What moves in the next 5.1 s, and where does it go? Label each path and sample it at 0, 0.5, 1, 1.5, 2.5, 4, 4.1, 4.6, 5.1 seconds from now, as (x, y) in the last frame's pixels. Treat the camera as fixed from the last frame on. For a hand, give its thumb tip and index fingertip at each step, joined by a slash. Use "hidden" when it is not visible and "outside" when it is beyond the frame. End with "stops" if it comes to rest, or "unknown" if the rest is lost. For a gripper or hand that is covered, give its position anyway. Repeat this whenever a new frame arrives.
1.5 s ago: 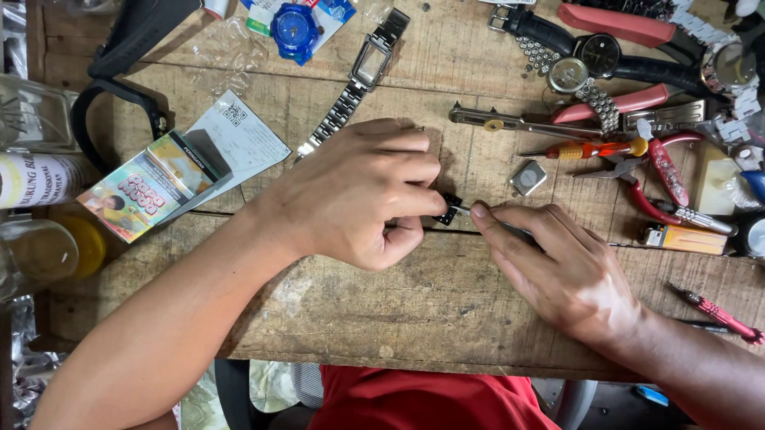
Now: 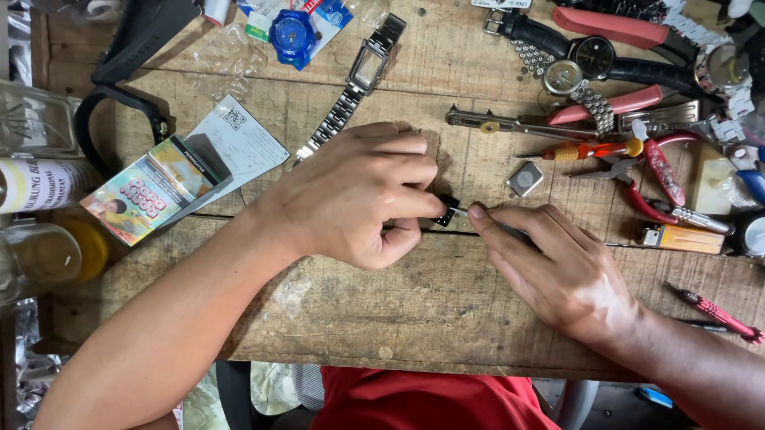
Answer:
left hand: (411, 209)/(401, 224) (413, 212)/(401, 227) (419, 228)/(409, 229) (429, 237)/(426, 224) (418, 194)/(426, 199) (413, 224)/(404, 228) (411, 223)/(404, 228) (424, 256)/(420, 225) (438, 217)/(454, 192)

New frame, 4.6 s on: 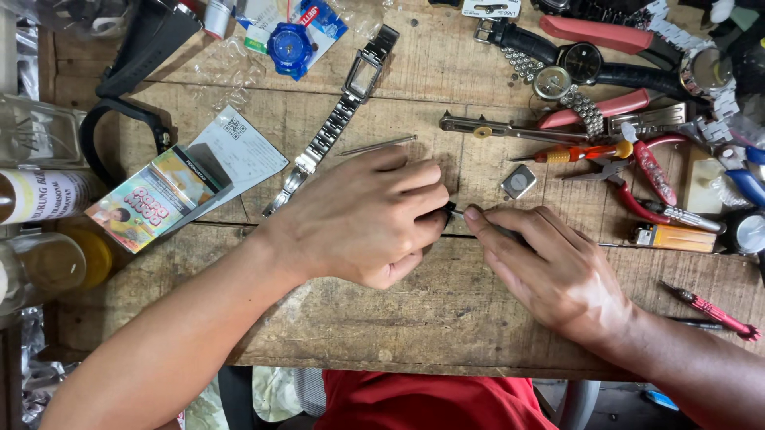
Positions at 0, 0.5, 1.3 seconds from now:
left hand: (421, 258)/(417, 228) (434, 220)/(449, 195) (452, 204)/(448, 193)
right hand: (492, 250)/(474, 219) (491, 246)/(473, 216) (545, 198)/(542, 173)

